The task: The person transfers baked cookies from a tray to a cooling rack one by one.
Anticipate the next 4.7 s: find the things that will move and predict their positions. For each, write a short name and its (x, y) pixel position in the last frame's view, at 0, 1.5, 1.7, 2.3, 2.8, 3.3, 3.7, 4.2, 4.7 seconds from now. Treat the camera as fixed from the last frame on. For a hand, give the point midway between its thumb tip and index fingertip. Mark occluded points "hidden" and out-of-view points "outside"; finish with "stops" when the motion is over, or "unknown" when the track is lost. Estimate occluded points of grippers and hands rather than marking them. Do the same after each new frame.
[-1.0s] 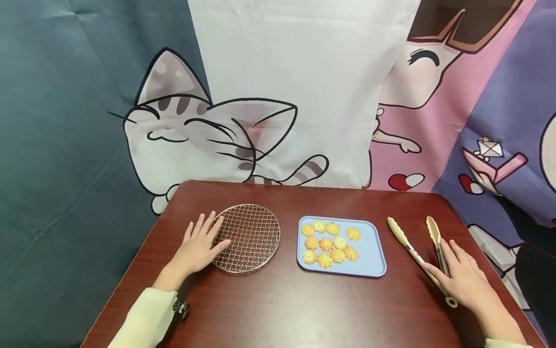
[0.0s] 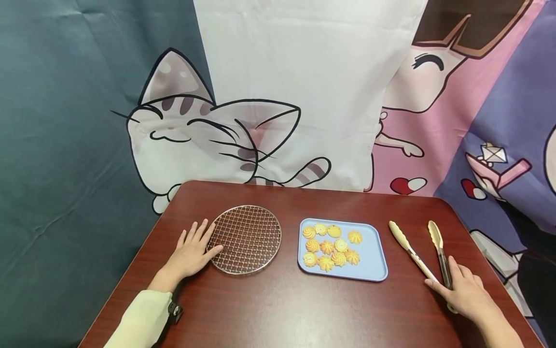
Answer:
metal tongs with cream tips: (415, 257) (417, 256) (417, 255) (417, 255) (412, 255) (403, 257) (396, 259) (390, 260) (386, 261)
right hand: (442, 268) (445, 276) (443, 272) (441, 265) (433, 260) (421, 262) (413, 264) (406, 265) (401, 264)

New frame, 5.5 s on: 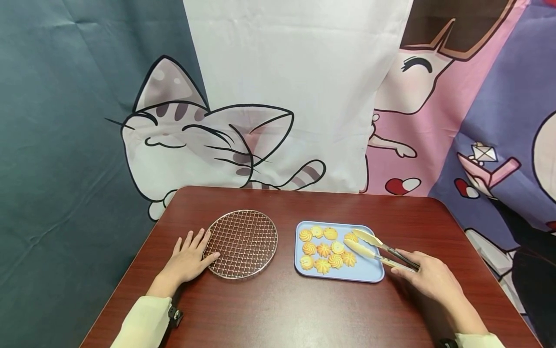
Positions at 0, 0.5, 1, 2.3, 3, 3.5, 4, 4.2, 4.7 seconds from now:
metal tongs with cream tips: (381, 259) (380, 259) (375, 255) (330, 242) (305, 237) (286, 232) (274, 227) (271, 225) (267, 225)
yellow star-shaped cookie: (351, 238) (350, 236) (344, 233) (300, 226) (276, 223) (259, 221) (249, 218) (248, 216) (245, 215)
right hand: (394, 262) (394, 263) (389, 257) (345, 242) (315, 236) (297, 229) (284, 224) (281, 223) (277, 222)

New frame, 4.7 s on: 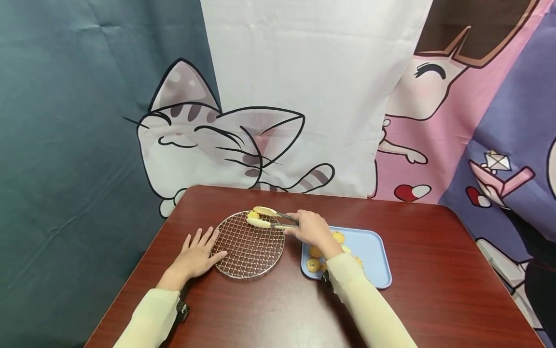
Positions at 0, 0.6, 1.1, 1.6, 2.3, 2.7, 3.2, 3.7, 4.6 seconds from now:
metal tongs with cream tips: (275, 226) (272, 227) (273, 229) (281, 230) (300, 235) (312, 239) (325, 246) (338, 255) (356, 260)
right hand: (284, 223) (282, 224) (284, 225) (294, 225) (315, 229) (329, 235) (342, 242) (356, 253) (374, 262)

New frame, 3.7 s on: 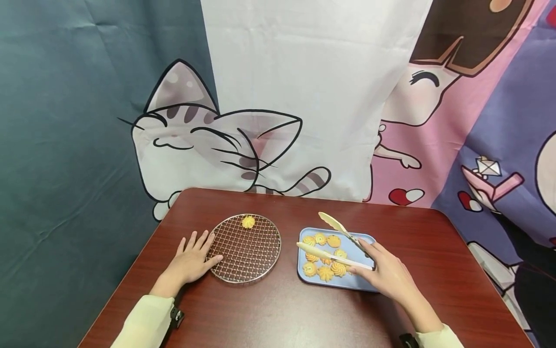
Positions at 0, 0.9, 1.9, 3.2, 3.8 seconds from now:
metal tongs with cream tips: (335, 258) (353, 263) (372, 275) (386, 291) (387, 291)
right hand: (353, 256) (370, 265) (390, 278) (405, 299) (405, 300)

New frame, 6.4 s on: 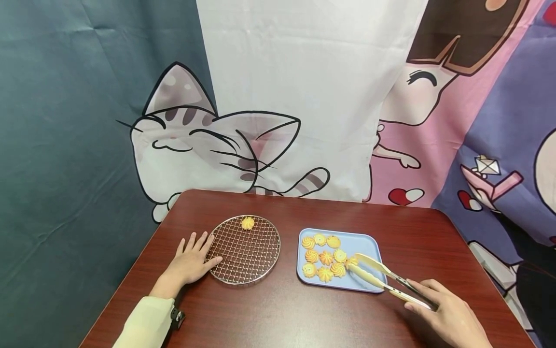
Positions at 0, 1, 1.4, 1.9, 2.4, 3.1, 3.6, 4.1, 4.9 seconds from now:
metal tongs with cream tips: (388, 287) (388, 290) (385, 289) (384, 288) (385, 285) (369, 274) (355, 266) (340, 259) (313, 248)
yellow star-shaped cookie: (352, 264) (353, 266) (353, 266) (353, 264) (352, 261) (338, 253) (325, 246) (309, 241) (285, 234)
right hand: (407, 299) (406, 302) (403, 299) (402, 295) (402, 293) (387, 279) (372, 272) (356, 263) (327, 251)

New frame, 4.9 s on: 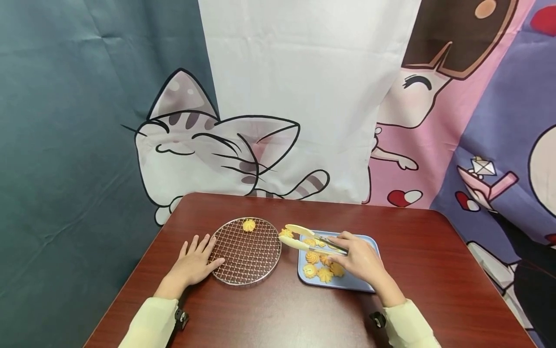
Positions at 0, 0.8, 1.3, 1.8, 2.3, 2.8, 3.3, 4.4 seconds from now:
metal tongs with cream tips: (314, 248) (296, 242) (288, 239) (284, 238) (283, 238) (286, 239) (297, 240) (331, 258)
yellow star-shaped cookie: (286, 235) (270, 231) (265, 228) stops
right hand: (327, 251) (307, 242) (298, 238) (294, 237) (293, 237) (297, 237) (308, 239) (345, 259)

